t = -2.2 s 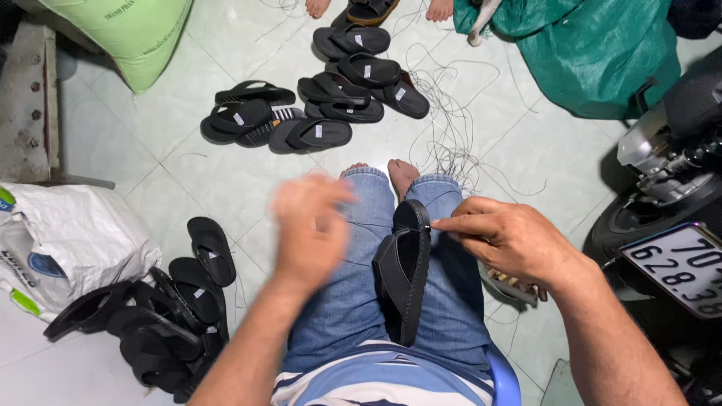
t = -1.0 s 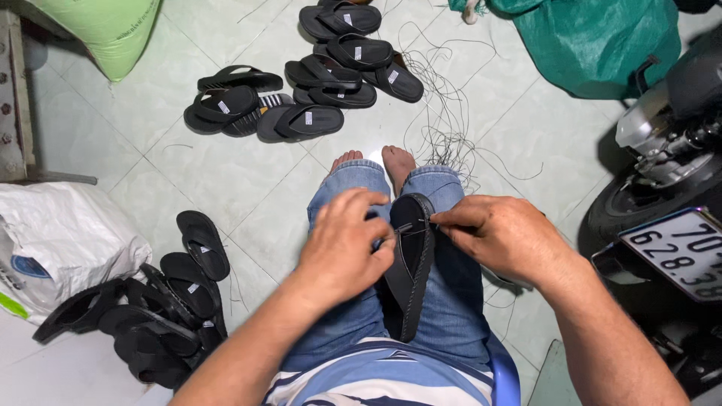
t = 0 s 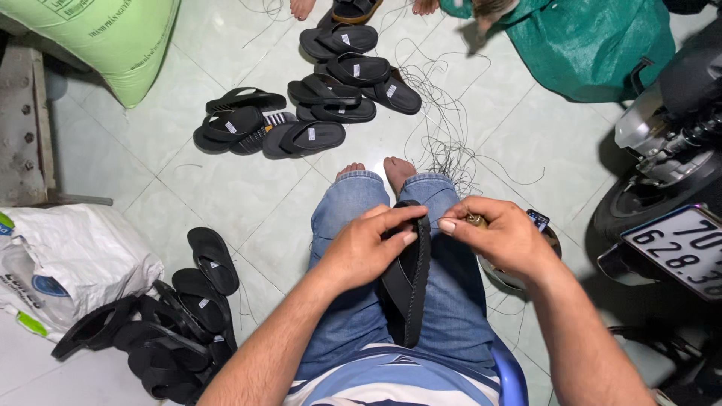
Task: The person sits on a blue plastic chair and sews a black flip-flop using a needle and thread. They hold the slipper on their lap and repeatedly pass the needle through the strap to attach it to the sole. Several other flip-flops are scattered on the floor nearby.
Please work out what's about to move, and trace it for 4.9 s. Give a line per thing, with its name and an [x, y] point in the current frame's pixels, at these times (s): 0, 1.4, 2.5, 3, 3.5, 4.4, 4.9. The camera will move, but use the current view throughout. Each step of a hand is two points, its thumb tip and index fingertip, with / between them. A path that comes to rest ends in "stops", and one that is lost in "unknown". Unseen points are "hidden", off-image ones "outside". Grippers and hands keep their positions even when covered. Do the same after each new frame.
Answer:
black flip-flop with stitched sole: [406, 274] [415, 282] [445, 259] [426, 274] [394, 276] [408, 245] [416, 237]
brass-handled sewing awl: [473, 219] [462, 222] [482, 290] [463, 293] [491, 225] [437, 252] [452, 245]
black sewing thread: [442, 218] [444, 209] [401, 247] [364, 249] [335, 250] [334, 264] [334, 264]
left hand: [409, 238]/[423, 210] [400, 245]/[415, 257] [426, 268]/[426, 240] [425, 291]/[424, 260] [272, 221]/[278, 220] [423, 262]/[422, 258] [439, 253]/[440, 249]
right hand: [445, 230]/[445, 224] [437, 224]/[434, 224] [450, 272]/[452, 262] [439, 282]/[436, 276] [491, 247]/[476, 219] [459, 269]/[438, 256] [462, 254]/[451, 244]

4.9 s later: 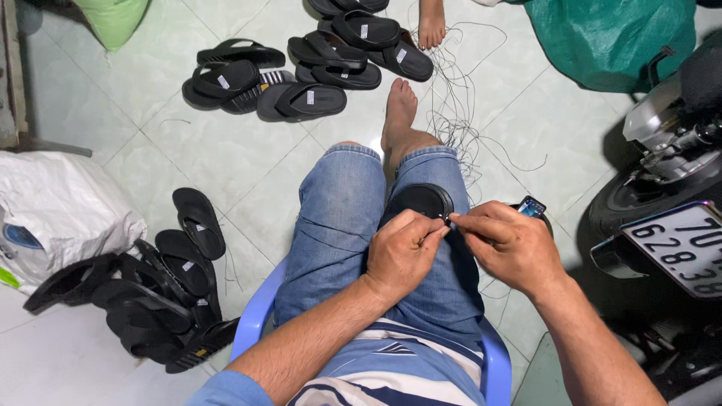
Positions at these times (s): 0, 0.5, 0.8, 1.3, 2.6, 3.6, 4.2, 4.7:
black flip-flop with stitched sole: [417, 210] [422, 230] [430, 231] [420, 241] [406, 244] [412, 240] [398, 241] [407, 221]
brass-handled sewing awl: [455, 221] [453, 228] [453, 227] [488, 249] [583, 226] [481, 240] [496, 199] [434, 227]
black sewing thread: [334, 235] [438, 230] [426, 217] [458, 213] [395, 265] [447, 233] [328, 205] [360, 211]
left hand: [441, 229]/[442, 225] [425, 245]/[431, 238] [432, 227]/[433, 205] [419, 221]/[444, 203] [389, 258]/[397, 249] [406, 231]/[427, 217] [276, 183]/[274, 161] [415, 239]/[415, 224]
right hand: [465, 231]/[454, 221] [461, 243]/[451, 228] [458, 240]/[448, 226] [462, 251]/[458, 225] [583, 201]/[586, 180] [449, 236]/[447, 233] [506, 223]/[486, 200] [455, 246]/[435, 228]

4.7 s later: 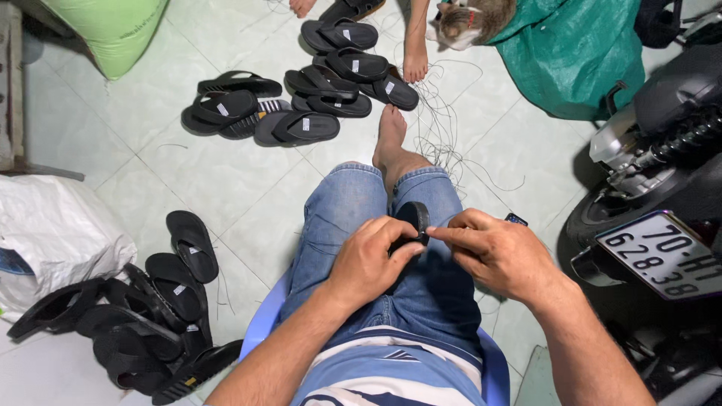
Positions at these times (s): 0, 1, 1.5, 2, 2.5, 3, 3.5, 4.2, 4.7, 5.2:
black flip-flop with stitched sole: [410, 229] [423, 225] [432, 229] [422, 243] [422, 240] [410, 245] [410, 240] [409, 237] [395, 237] [410, 222]
brass-handled sewing awl: [434, 233] [448, 228] [452, 229] [488, 228] [477, 234] [492, 214] [450, 233] [478, 238] [435, 220] [434, 223]
black sewing thread: [367, 222] [424, 232] [425, 223] [463, 214] [441, 220] [420, 226] [400, 232] [440, 238] [334, 222] [331, 226]
left hand: [418, 244]/[418, 231] [422, 240]/[422, 237] [427, 226]/[431, 212] [435, 227]/[447, 221] [420, 246]/[430, 226] [399, 230]/[403, 219] [401, 248]/[406, 248] [422, 242]/[423, 210] [274, 192]/[277, 179] [420, 236]/[418, 231]
right hand: [454, 250]/[435, 235] [458, 238]/[446, 229] [457, 238]/[447, 229] [504, 254]/[481, 224] [453, 238]/[445, 244] [475, 213]/[483, 221] [443, 235]/[436, 216] [450, 242]/[447, 239] [460, 238]/[433, 222] [461, 235]/[430, 223]

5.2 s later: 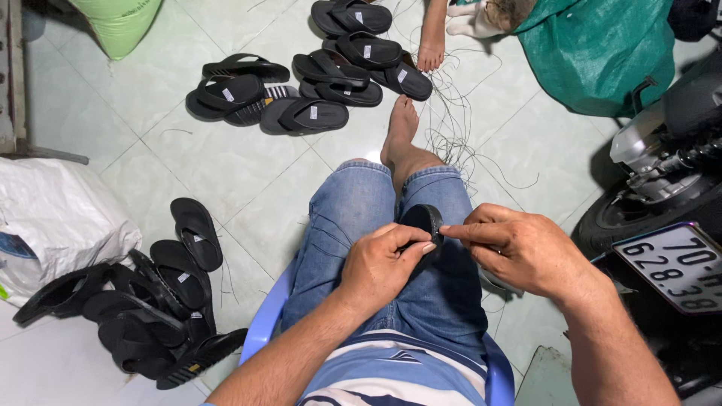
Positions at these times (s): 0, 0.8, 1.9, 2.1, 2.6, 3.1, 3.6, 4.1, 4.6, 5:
black flip-flop with stitched sole: [421, 231] [427, 226] [425, 255] [421, 253] [416, 255] [418, 253] [419, 251] [443, 254] [416, 260] [412, 265]
brass-handled sewing awl: [446, 232] [457, 229] [503, 234] [492, 232] [452, 247] [491, 227] [487, 243] [504, 261] [475, 310] [473, 300]
black sewing thread: [334, 231] [334, 231] [470, 228] [454, 226] [415, 241] [408, 236] [441, 240] [341, 237] stops
left hand: [430, 246]/[429, 240] [441, 242]/[443, 237] [441, 228]/[455, 217] [430, 239]/[444, 215] [419, 241]/[418, 208] [406, 250]/[415, 247] [428, 258]/[427, 235] [457, 263]/[448, 231] [430, 304]/[431, 265] [434, 300]/[428, 259]
right hand: [475, 246]/[441, 232] [467, 239]/[455, 229] [488, 249]/[477, 218] [464, 238]/[462, 232] [431, 247]/[424, 237] [484, 230]/[489, 192] [458, 246]/[452, 240] [474, 252]/[469, 249] [449, 298]/[443, 295] [448, 288]/[444, 289]

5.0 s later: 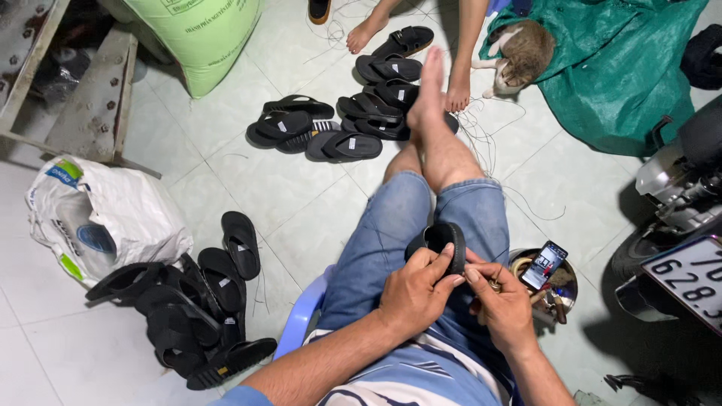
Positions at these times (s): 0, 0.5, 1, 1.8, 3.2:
black flip-flop with stitched sole: [439, 248] [450, 227] [438, 237] [447, 235] [451, 237]
brass-handled sewing awl: [494, 284] [496, 252] [468, 257] [480, 255] [519, 267]
black sewing thread: [378, 239] [382, 236] [401, 246] [378, 253] [484, 248]
left hand: [458, 280]/[453, 245] [461, 262]/[466, 249] [394, 246]/[388, 251] [472, 258]/[471, 256] [453, 250]/[471, 238]
right hand: [471, 272]/[468, 275] [479, 254]/[475, 244] [483, 276]/[468, 258] [493, 271]/[479, 258] [499, 277]/[491, 256]

